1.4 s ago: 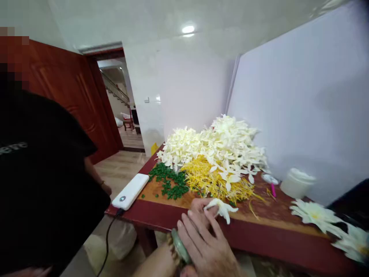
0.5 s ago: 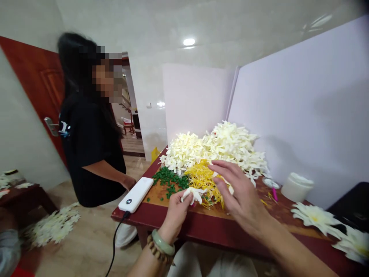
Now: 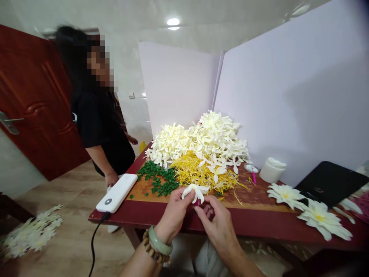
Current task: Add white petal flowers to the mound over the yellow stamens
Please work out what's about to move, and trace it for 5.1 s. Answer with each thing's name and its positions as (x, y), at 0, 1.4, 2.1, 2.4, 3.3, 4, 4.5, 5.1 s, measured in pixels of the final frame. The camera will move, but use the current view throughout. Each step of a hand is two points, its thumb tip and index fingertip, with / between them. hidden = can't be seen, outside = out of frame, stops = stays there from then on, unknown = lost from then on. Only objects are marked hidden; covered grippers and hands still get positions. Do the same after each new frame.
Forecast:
white layered artificial flower: (195, 192) (218, 199) (222, 202) (246, 194) (242, 198) (221, 207) stops
single white petal layer: (217, 172) (217, 172) (217, 172) (217, 172) (213, 176) (211, 185) (212, 187) (224, 193)
left hand: (196, 190)/(201, 192) (214, 204)/(211, 189) (220, 199)/(220, 194) (215, 179)/(213, 182) (212, 176)/(205, 173) (212, 185)/(210, 182) (211, 188)/(211, 184) (219, 189)/(224, 190)
right hand: (198, 205)/(197, 203) (218, 207)/(215, 202) (222, 207)/(217, 202) (243, 199)/(241, 196) (242, 203)/(240, 198) (223, 213)/(223, 214) (222, 211)/(222, 214) (226, 210)/(221, 210)

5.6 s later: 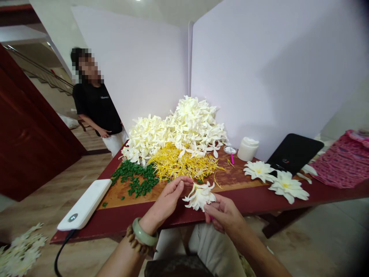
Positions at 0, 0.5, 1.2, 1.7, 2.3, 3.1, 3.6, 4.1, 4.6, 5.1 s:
white layered artificial flower: (199, 197) (200, 198) (197, 201) (197, 201) (197, 198) (185, 198) (184, 195) (187, 196) (193, 194) (189, 195)
left hand: (186, 181)/(193, 182) (192, 185)/(192, 186) (194, 192)/(199, 192) (194, 192)/(199, 195) (199, 199)/(205, 199) (190, 197)/(194, 199) (184, 192)/(190, 193) (184, 195)/(183, 199) (132, 196)/(133, 190) (126, 199)/(124, 199)
right hand: (202, 203)/(198, 202) (203, 205)/(199, 203) (199, 208)/(200, 210) (199, 211)/(200, 211) (198, 207)/(196, 200) (190, 201)/(187, 191) (186, 197)/(183, 189) (187, 200)/(186, 187) (192, 194)/(191, 189) (191, 195)/(188, 190)

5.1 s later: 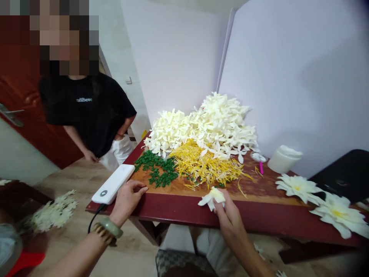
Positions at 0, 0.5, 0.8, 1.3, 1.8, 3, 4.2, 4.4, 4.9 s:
white layered artificial flower: (212, 198) (206, 207) (207, 207) (207, 208) (207, 208) (207, 205) (217, 211) (225, 219) (219, 199)
small green calyx: hidden (189, 184) (190, 185) (192, 188) (193, 187) hidden hidden hidden (215, 191)
left hand: (148, 187)/(146, 187) (188, 186)/(189, 183) (189, 186)/(190, 184) (191, 187)/(193, 185) (192, 186)/(195, 184) (204, 195)/(205, 198) (214, 196)/(224, 202) (219, 204)/(229, 208) (202, 187)/(212, 185)
right hand: (216, 198)/(211, 193) (212, 208)/(205, 201) (212, 207)/(205, 202) (214, 211)/(206, 203) (215, 211)/(208, 203) (213, 209)/(207, 203) (215, 219)/(209, 205) (216, 227)/(215, 216) (217, 202)/(213, 206)

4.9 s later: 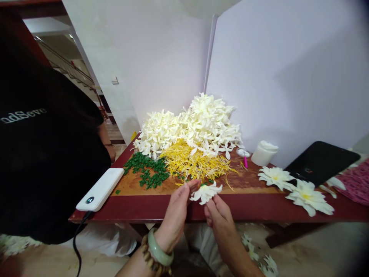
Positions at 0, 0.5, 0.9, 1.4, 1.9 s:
white layered artificial flower: (206, 193) (201, 188) (199, 186) (199, 188) (196, 185)
pink-handled needle tool: hidden (203, 198) (200, 202) (197, 207) (227, 231)
left hand: (190, 183)/(200, 181) (201, 195)/(205, 188) (203, 189)/(201, 191) (202, 189)/(203, 190) (196, 182)/(199, 182)
right hand: (205, 196)/(201, 200) (205, 201)/(201, 203) (203, 202)/(199, 193) (203, 207)/(195, 199) (218, 228)/(212, 223)

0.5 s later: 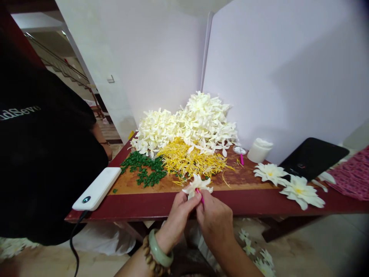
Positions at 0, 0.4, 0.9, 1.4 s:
pink-handled needle tool: (200, 195) (197, 199) (194, 204) (222, 226)
left hand: (197, 192)/(201, 186) (199, 186)/(198, 188) (199, 187)/(199, 187) (193, 179)/(196, 180)
right hand: (202, 198)/(198, 200) (199, 199)/(196, 190) (199, 204)/(192, 196) (213, 224)/(208, 219)

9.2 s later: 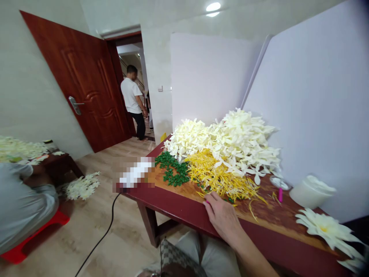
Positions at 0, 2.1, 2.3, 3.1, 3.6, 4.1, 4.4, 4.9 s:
pink-handled needle tool: hidden hidden hidden hidden (235, 200) (246, 193) (257, 179) (249, 175)
yellow stamen: hidden hidden hidden hidden (220, 193) (214, 182) (221, 180) (219, 181)
right hand: (207, 201)/(205, 202) (209, 202)/(209, 203) (210, 203)/(208, 205) (242, 206)/(238, 207) (230, 198)/(228, 202) (254, 181)/(242, 182) (265, 173)/(253, 177) (252, 171)/(244, 176)

